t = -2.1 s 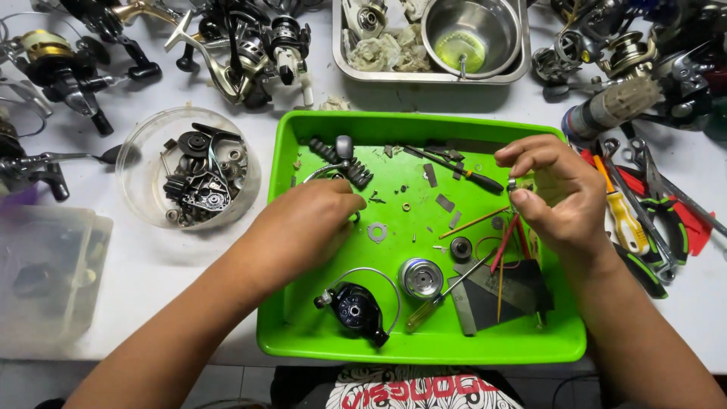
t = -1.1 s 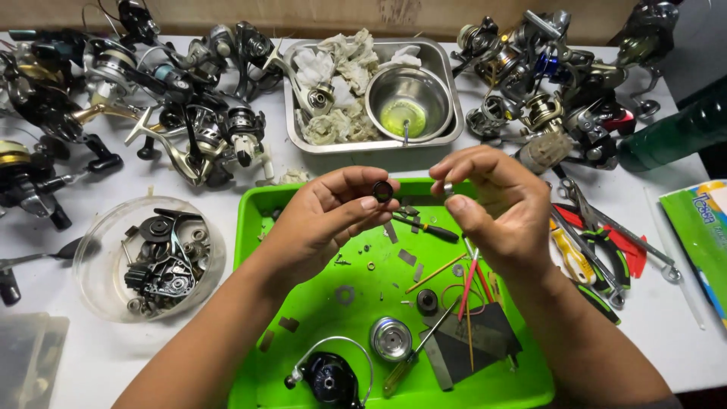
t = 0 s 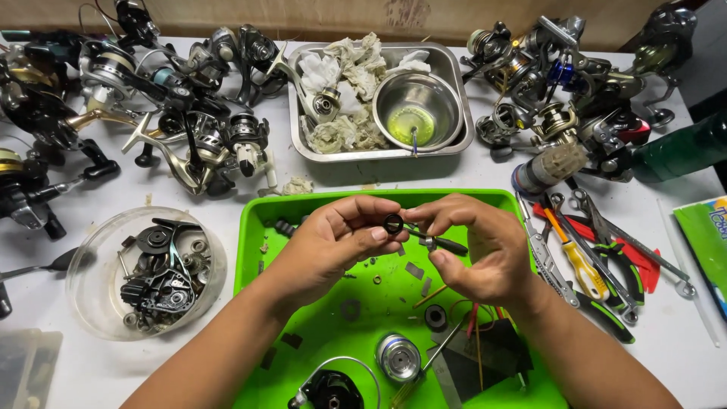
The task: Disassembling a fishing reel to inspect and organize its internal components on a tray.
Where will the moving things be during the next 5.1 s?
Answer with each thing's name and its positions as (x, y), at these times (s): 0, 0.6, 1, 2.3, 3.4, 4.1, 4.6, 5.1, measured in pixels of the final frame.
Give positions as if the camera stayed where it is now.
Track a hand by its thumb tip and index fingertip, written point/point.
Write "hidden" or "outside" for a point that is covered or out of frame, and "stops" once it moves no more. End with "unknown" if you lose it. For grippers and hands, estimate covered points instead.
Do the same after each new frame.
black plastic ring: (393, 224) (342, 167) (347, 172) (305, 164) (298, 161) (297, 158) (301, 158) (322, 171)
small silver ball bearing: (431, 242) (430, 234) (421, 265) (411, 268) stops
left hand: (384, 236)/(394, 213) (336, 179)/(340, 153) (341, 184)/(343, 158) (297, 175)/(301, 154) (289, 172)/(292, 150) (290, 171)/(289, 148) (294, 171)/(294, 148) (315, 183)/(318, 162)
right hand: (432, 251)/(432, 235) (430, 246)/(431, 226) (424, 274)/(423, 259) (569, 153)/(575, 133) (431, 141)/(445, 143) (455, 170)/(471, 175) unknown

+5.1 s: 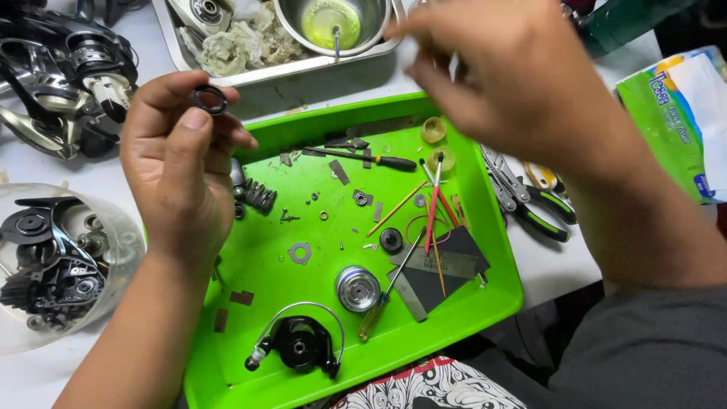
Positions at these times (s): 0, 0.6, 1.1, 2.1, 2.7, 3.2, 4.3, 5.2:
black plastic ring: (209, 99) (311, 152) (302, 145) (313, 159) (315, 163) (317, 162) (320, 162) (315, 153)
thin wooden stick: (438, 267) (439, 246) (488, 228) (432, 148) (425, 178) (433, 176) (420, 186) (408, 203)
left hand: (202, 117)/(201, 87) (308, 174)/(303, 142) (294, 165)/(305, 129) (310, 182)/(307, 151) (314, 185)/(305, 161) (314, 184)/(305, 157) (313, 182)/(317, 146) (302, 168)/(316, 135)

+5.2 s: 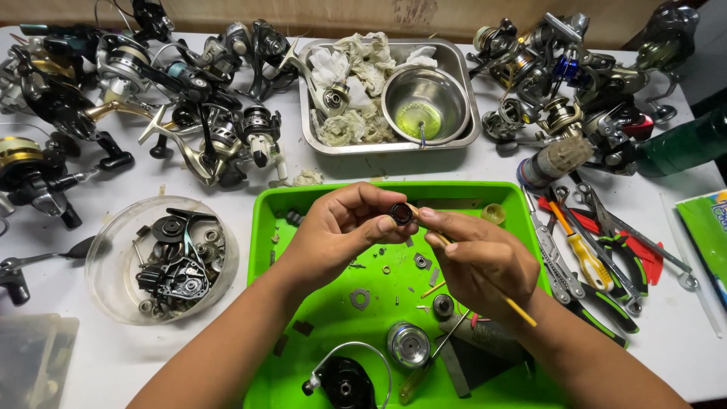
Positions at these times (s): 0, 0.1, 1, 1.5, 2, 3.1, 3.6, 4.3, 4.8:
thin wooden stick: (474, 267) (481, 263) (480, 269) (493, 264) (483, 257) (480, 268) (500, 245) (491, 242) (475, 259)
right hand: (427, 239)/(447, 254) (426, 237)/(451, 250) (425, 243)/(446, 255) (433, 241)/(455, 250) (420, 233)/(443, 245) (423, 238)/(443, 251) (435, 230)/(460, 234) (424, 229)/(447, 235) (419, 233)/(433, 245)

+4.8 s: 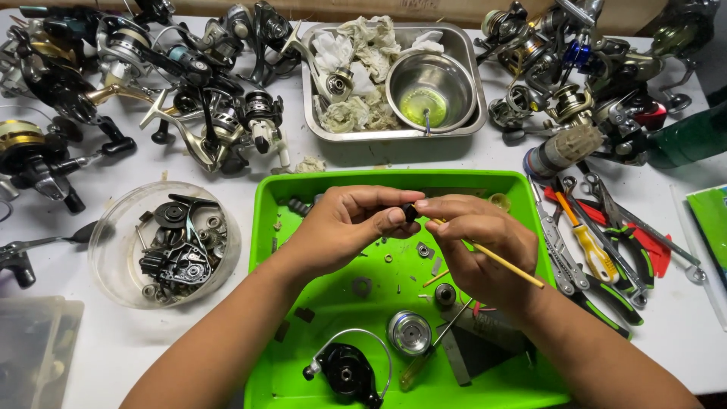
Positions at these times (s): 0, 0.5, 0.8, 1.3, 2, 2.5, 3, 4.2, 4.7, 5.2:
thin wooden stick: (479, 248) (489, 232) (492, 228) (498, 218) (486, 232) (485, 235) (491, 220) (487, 225) (473, 241) (484, 241)
left hand: (399, 215)/(416, 197) (399, 210)/(415, 191) (401, 212)/(417, 195) (397, 204)/(416, 189) (399, 208)/(417, 193) (398, 207)/(417, 196) (395, 200)/(417, 193) (396, 199)/(418, 199) (396, 200)/(417, 202) (398, 205)/(416, 197)
right hand: (422, 221)/(437, 233) (430, 215)/(446, 223) (434, 216)/(450, 222) (444, 212)/(464, 215) (428, 216)/(443, 224) (430, 218)/(445, 227) (437, 215)/(455, 217) (432, 217)/(449, 224) (419, 220)/(432, 234) (427, 225)/(442, 239)

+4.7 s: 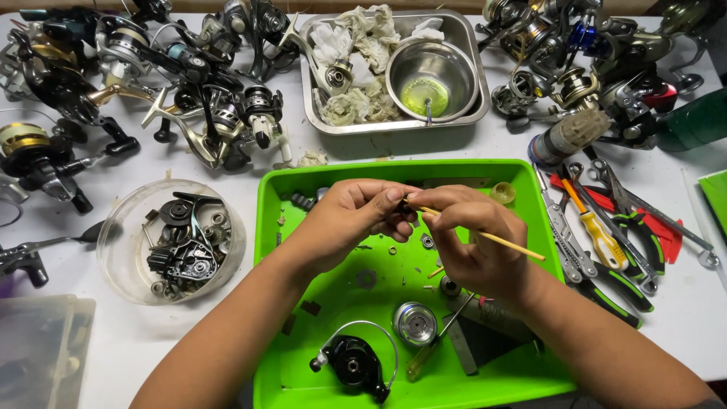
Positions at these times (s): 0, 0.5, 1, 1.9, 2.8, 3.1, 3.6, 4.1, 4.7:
black plastic ring: (404, 202) (410, 201) (403, 189) (404, 190) (409, 198) (414, 206) (392, 176) (376, 166) (400, 219)
thin wooden stick: (475, 231) (488, 230) (504, 218) (500, 217) (494, 229) (512, 214) (629, 184) (479, 64) outside
left hand: (398, 191)/(419, 193) (399, 196)/(418, 188) (393, 192)/(410, 170) (395, 195)/(411, 171) (401, 207)/(411, 173) (406, 215)/(417, 182) (388, 186)/(394, 162) (371, 176)/(377, 154) (394, 230)/(413, 212)
right hand: (420, 211)/(433, 224) (428, 216)/(443, 229) (436, 206)/(454, 217) (435, 204)/(454, 214) (429, 217)/(449, 222) (444, 205)/(464, 207) (549, 217)/(555, 191) (493, 152)/(495, 142) (377, 17)/(385, 24)

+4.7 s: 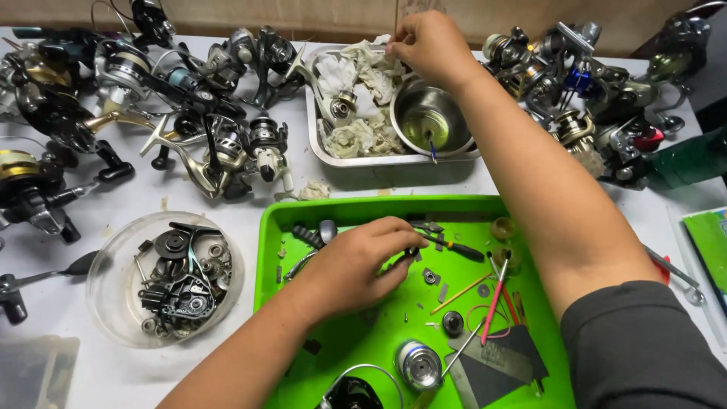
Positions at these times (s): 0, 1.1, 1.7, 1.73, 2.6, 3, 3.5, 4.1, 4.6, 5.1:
black plastic ring: (411, 252) (409, 221) (384, 187) (381, 185) (380, 187) (385, 189) (393, 196) (401, 200) (396, 206) (401, 202)
small silver ball bearing: (431, 277) (431, 277) (431, 277) (431, 277) (431, 271) (459, 252) (452, 271) (421, 199) (427, 205) (423, 205)
thin wooden stick: (396, 23) (497, 100) (499, 350) stops
left hand: (405, 264)/(424, 246) (405, 232)/(413, 198) (379, 200)/(384, 170) (376, 197)/(380, 168) (378, 195)/(377, 165) (381, 199)/(381, 167) (388, 204)/(390, 174) (394, 213)/(397, 175) (400, 219)/(398, 179) (399, 219)/(398, 174)
right hand: (387, 48)/(393, 54) (492, 145)/(482, 115) (502, 290)/(507, 276) (489, 285)/(493, 271) (435, 283)/(440, 265) (467, 259)/(460, 245) (458, 281)/(449, 268) (421, 209)/(421, 192) (426, 214)/(424, 192) (424, 217)/(421, 196)

